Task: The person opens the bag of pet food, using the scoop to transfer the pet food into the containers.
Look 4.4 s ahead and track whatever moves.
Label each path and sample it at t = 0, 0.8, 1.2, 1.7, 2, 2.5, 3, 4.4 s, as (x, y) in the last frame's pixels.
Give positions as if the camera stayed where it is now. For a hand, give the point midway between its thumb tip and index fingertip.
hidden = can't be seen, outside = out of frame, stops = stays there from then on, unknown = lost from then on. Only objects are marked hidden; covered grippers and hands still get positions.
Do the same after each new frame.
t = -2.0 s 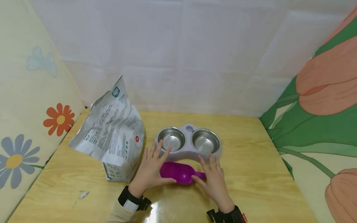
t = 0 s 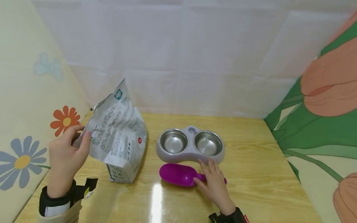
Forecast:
left hand: (92, 131) (107, 135) (110, 136) (108, 137) (112, 134) (116, 129) (116, 120) (112, 128)
right hand: (204, 169) (166, 148) (134, 139) (110, 137) (117, 137) (120, 139) (120, 134) (125, 130)

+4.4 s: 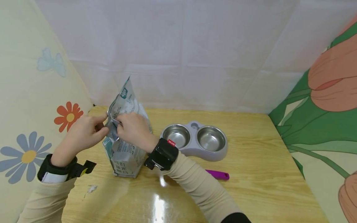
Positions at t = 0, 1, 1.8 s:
left hand: (115, 125) (113, 117) (114, 121)

